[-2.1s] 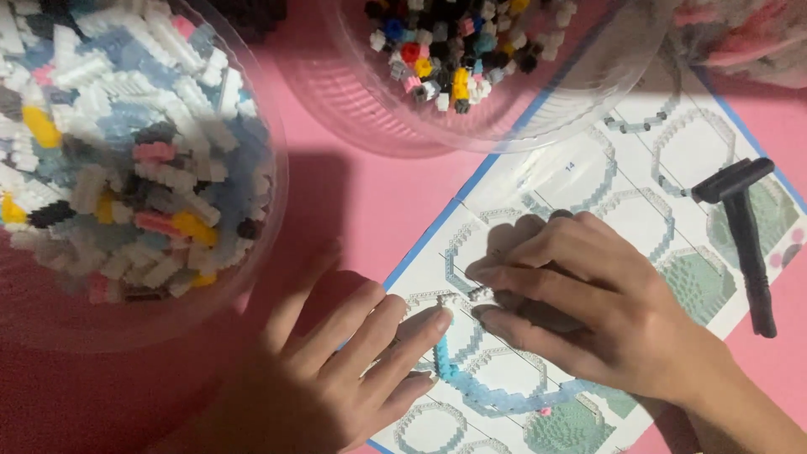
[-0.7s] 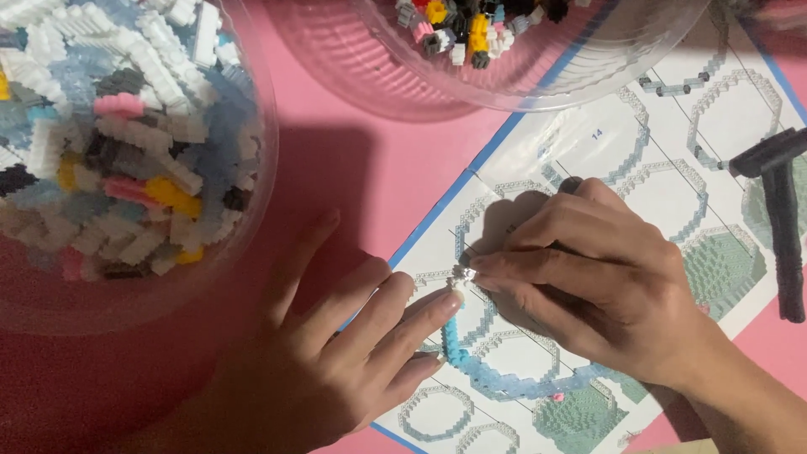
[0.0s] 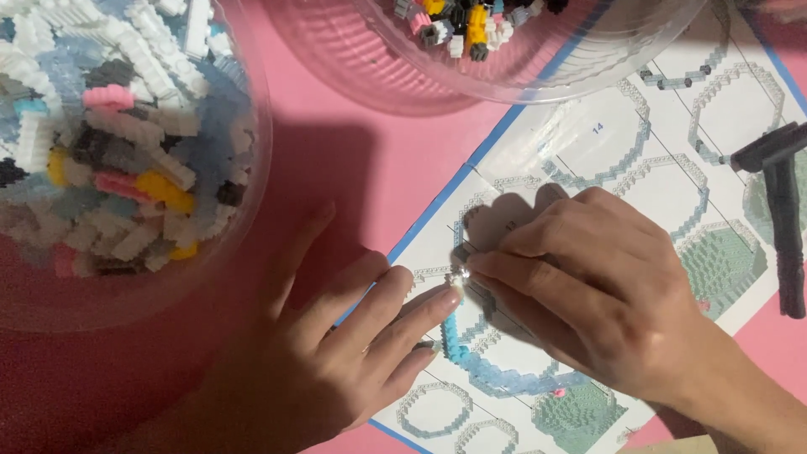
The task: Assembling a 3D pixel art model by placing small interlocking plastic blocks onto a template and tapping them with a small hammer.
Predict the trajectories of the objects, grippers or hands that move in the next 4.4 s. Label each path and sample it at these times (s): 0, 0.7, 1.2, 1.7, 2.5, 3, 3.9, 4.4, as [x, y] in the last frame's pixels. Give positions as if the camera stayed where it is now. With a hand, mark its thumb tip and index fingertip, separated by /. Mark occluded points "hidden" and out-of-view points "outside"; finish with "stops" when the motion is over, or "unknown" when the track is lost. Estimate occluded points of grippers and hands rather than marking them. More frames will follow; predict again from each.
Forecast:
small white block: [460, 272] [460, 268] [470, 287] stops
small white block: hidden hidden hidden hidden [500, 269] [497, 271] [479, 276] [479, 275]
left hand: [438, 335]/[446, 292] [440, 328]/[464, 269] [454, 343]/[455, 271] [438, 328]/[464, 264] [454, 344]/[459, 290] [427, 313]/[475, 303] [428, 324]/[479, 297] [440, 334]/[473, 298]
right hand: [479, 282]/[479, 255] [476, 281]/[477, 257] [558, 306]/[572, 243] [601, 293]/[596, 247] [510, 290]/[511, 253] [516, 282]/[501, 251] [509, 290]/[492, 263] [508, 289]/[491, 263]

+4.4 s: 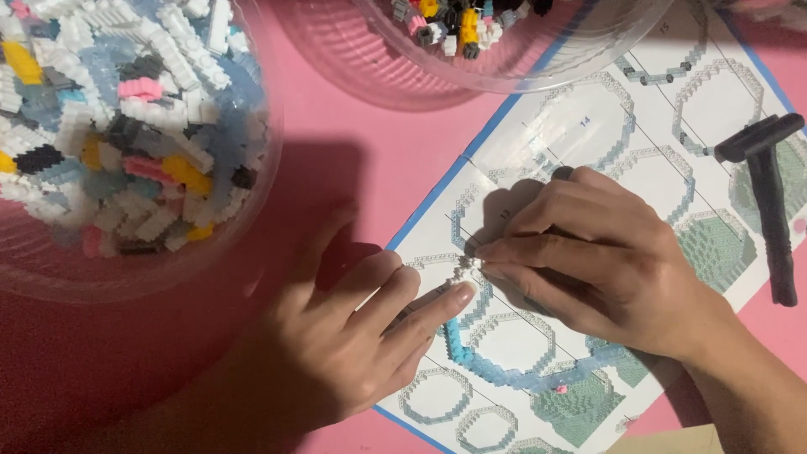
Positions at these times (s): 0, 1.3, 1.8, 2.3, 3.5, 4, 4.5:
left hand: [435, 317]/[466, 283] [442, 315]/[471, 263] [442, 315]/[468, 263] [464, 340]/[460, 286] [464, 351]/[464, 312] [462, 383]/[468, 333] [450, 390]/[466, 331]
right hand: [499, 274]/[483, 251] [482, 274]/[493, 257] [475, 273]/[490, 258] [475, 279]/[486, 258] [525, 274]/[527, 249] unknown

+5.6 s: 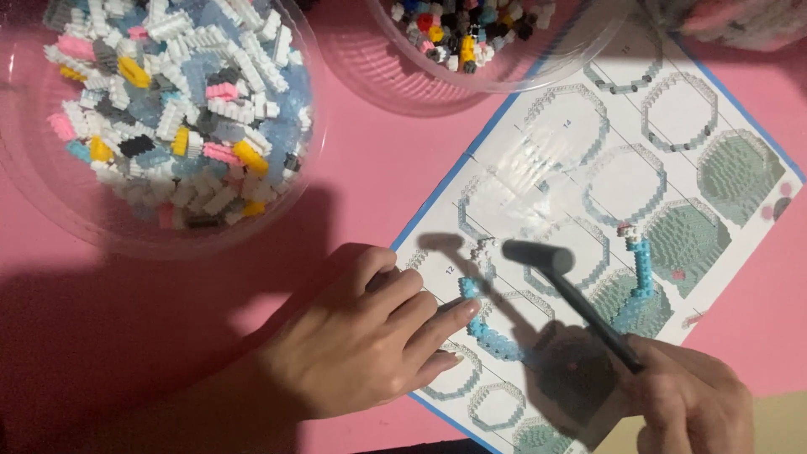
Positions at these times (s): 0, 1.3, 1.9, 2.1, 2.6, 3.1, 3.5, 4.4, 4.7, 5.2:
small black hammer: [574, 296] [745, 191] stops
left hand: [461, 344]/[471, 303] [469, 325]/[466, 289] [458, 322]/[470, 286] [458, 326]/[463, 289] [454, 324]/[458, 296] [455, 333]/[460, 291] stops
right hand: [652, 393]/[607, 401] [713, 294]/[726, 258] [487, 257]/[492, 229] [497, 264]/[500, 230] [499, 287]/[482, 259] [495, 291]/[479, 255] [499, 286]/[477, 252] [500, 286]/[484, 249] [509, 284]/[488, 248] [516, 272]/[491, 244]

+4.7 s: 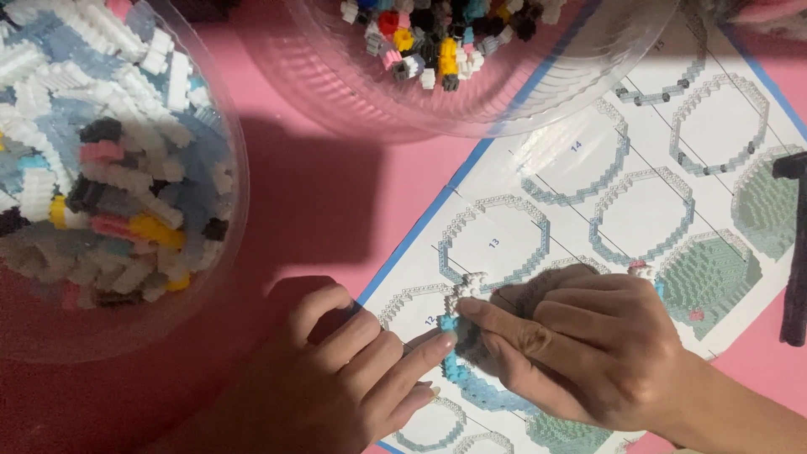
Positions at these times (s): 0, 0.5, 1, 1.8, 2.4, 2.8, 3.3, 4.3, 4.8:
left hand: [436, 381]/[439, 338] [437, 382]/[437, 339] [434, 381]/[438, 337] [429, 379]/[437, 342] [433, 376]/[437, 336] [431, 376]/[438, 342] [426, 376]/[440, 339] outside/[465, 322] outside/[458, 326]
right hand: [496, 343]/[471, 299] [505, 327]/[476, 293] [489, 343]/[470, 309] [501, 344]/[474, 305] [495, 340]/[473, 299] [510, 331]/[479, 291] [502, 309]/[490, 272] [419, 358]/[398, 289] [54, 160]/[102, 98]

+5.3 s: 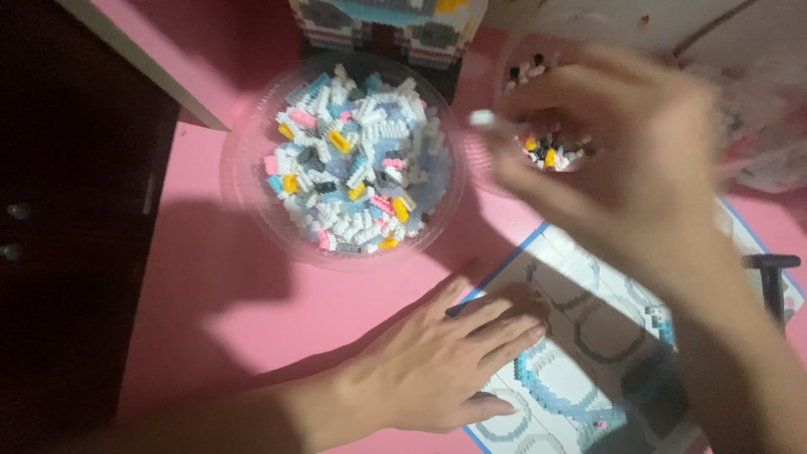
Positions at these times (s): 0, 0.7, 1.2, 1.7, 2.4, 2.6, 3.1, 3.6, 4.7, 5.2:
short white block: [482, 119] [628, 251] [580, 297] [574, 293] [562, 282] [561, 282] [560, 282] [561, 282] [562, 281] [556, 287]
left hand: [511, 411]/[538, 329] [517, 396]/[551, 318] [512, 408]/[545, 326] [515, 407]/[552, 323] [515, 395]/[546, 321] [512, 402]/[546, 320] [508, 397]/[548, 326] [513, 391]/[546, 322] [521, 388]/[544, 316] [535, 388]/[555, 315]
right hand: [470, 137]/[506, 131] [636, 260]/[648, 248] [571, 312]/[591, 298] [585, 309]/[578, 286] [567, 293]/[566, 276] [571, 295]/[567, 279] [567, 293]/[563, 276] [564, 293]/[567, 276] [562, 291]/[572, 281] unknown

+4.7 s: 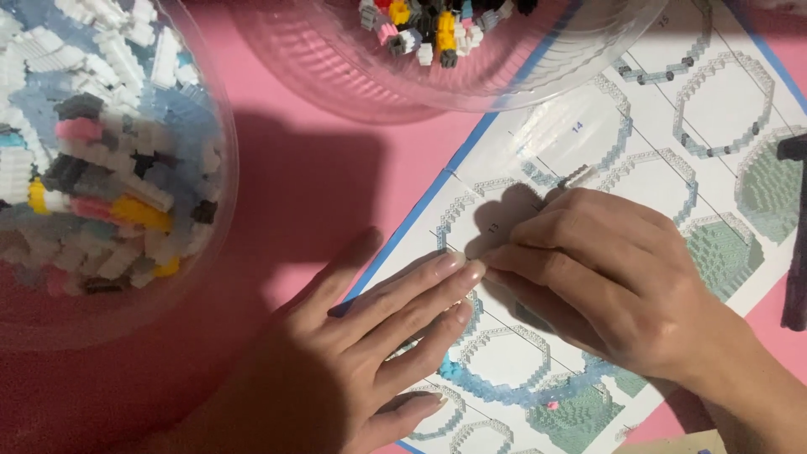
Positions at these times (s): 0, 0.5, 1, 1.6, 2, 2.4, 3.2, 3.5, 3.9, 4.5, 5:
small black hammer: [801, 221] hidden hidden [609, 350] [751, 194] [788, 158] stops
long white block: [579, 175] [579, 175] [579, 175] [579, 175] [579, 175] [579, 175] [497, 260] [498, 263] [491, 255] [479, 267] [480, 268]
left hand: [441, 401]/[468, 302] [455, 407]/[475, 312] [442, 409]/[470, 314] [438, 415]/[465, 316] [432, 418]/[464, 308] [437, 416]/[466, 314] [440, 399]/[458, 323] [446, 404]/[459, 321] [436, 404]/[460, 323] stops

